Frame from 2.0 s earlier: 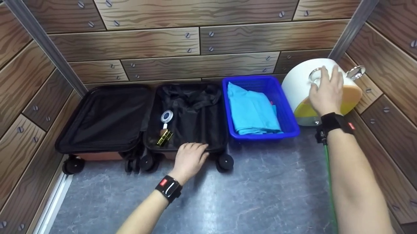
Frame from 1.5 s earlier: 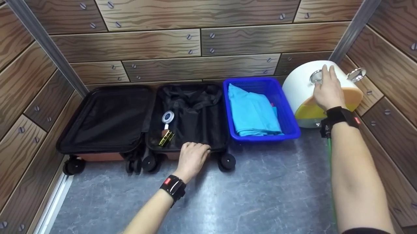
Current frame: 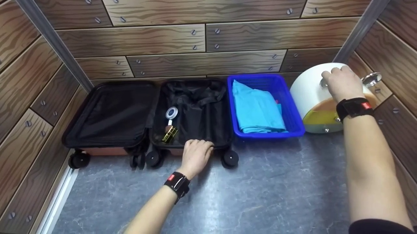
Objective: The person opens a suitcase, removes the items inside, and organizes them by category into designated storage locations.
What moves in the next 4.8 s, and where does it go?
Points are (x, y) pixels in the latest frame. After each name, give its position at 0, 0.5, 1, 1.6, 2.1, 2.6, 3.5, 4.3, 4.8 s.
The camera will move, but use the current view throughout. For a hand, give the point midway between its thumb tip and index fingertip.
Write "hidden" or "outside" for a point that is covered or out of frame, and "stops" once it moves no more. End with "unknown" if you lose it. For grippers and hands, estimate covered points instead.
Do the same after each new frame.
white oval drawer organizer: (329, 98) (329, 103) (332, 108) (341, 124) (345, 147) (333, 165) (309, 168) stops
orange drawer: (334, 106) (334, 111) (339, 118) (348, 132) (350, 152) (315, 161) (282, 160) stops
yellow drawer: (324, 118) (329, 123) (333, 130) (341, 146) (337, 165) (302, 172) (274, 170) (278, 176) (278, 176)
pale green drawer: (324, 128) (328, 134) (330, 140) (337, 157) (325, 175) (293, 181) (268, 178) (271, 183) (271, 183)
left hand: (219, 148) (219, 148) (218, 149) (219, 148) (219, 149) (219, 149) (219, 149) (226, 145) (273, 157)
right hand: (331, 85) (333, 91) (336, 97) (341, 109) (345, 116) (322, 120) (303, 120) (313, 150) (312, 153)

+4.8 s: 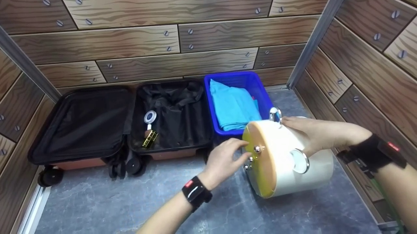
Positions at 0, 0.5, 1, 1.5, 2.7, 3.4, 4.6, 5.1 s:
orange drawer: (262, 152) (265, 152) (265, 153) (260, 156) (253, 157) (256, 160) stops
gold lipstick tube: (150, 139) (150, 139) (150, 139) (150, 139) (150, 139) hidden (154, 137) (171, 115)
left hand: (254, 151) (266, 152) (266, 152) (250, 155) (230, 153) (172, 128) (159, 138) (178, 124)

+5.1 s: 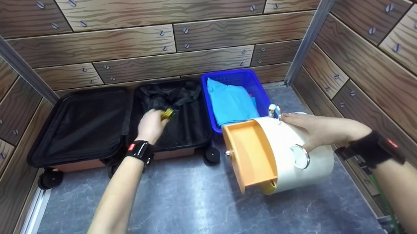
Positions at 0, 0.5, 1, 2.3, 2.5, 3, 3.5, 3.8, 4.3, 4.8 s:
orange drawer: (250, 155) (250, 155) (250, 155) (250, 155) (250, 155) (250, 154) (251, 155) (254, 154) (259, 154) (264, 150)
gold lipstick tube: (167, 114) (238, 119) (257, 151) (256, 151) (255, 150) (255, 150) (255, 150) (255, 150) (255, 150) hidden
left hand: (175, 123) (241, 123) (255, 150) (258, 146) (248, 133) (236, 155) (240, 154) (245, 153) (257, 150) (265, 148)

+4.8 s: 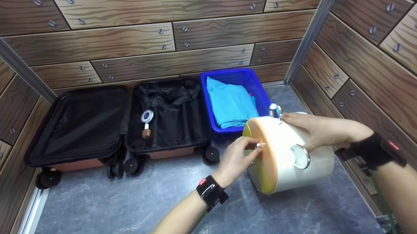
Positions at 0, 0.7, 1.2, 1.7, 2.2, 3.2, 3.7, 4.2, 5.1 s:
yellow drawer: (258, 168) (257, 159) (256, 158) (255, 158) (247, 159) stops
left hand: (265, 148) (257, 158) (258, 159) (252, 159) (235, 163) (224, 160) (172, 125) (158, 135) (157, 136)

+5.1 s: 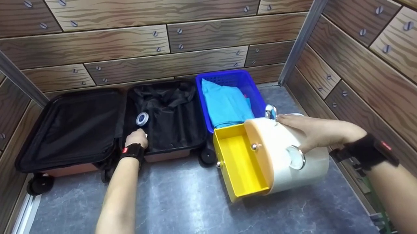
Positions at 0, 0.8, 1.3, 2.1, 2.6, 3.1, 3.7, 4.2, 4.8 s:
yellow drawer: (240, 162) (240, 162) (240, 162) (240, 162) (240, 162) (241, 161) (242, 161) (244, 160) (250, 160)
brown nail polish bottle with white cap: (145, 135) (215, 117) (245, 155) (249, 162) (243, 164) (243, 164) (243, 164) (243, 164) hidden
left hand: (152, 139) (217, 130) (244, 160) (252, 165) (240, 152) (223, 164) (227, 163) (235, 161) (248, 160)

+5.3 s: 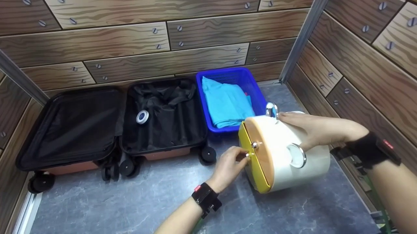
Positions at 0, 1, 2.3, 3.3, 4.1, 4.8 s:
pale green drawer: (250, 175) (249, 170) (243, 166) (236, 166) stops
left hand: (254, 157) (249, 164) (239, 167) (225, 167) (178, 118) (156, 125)

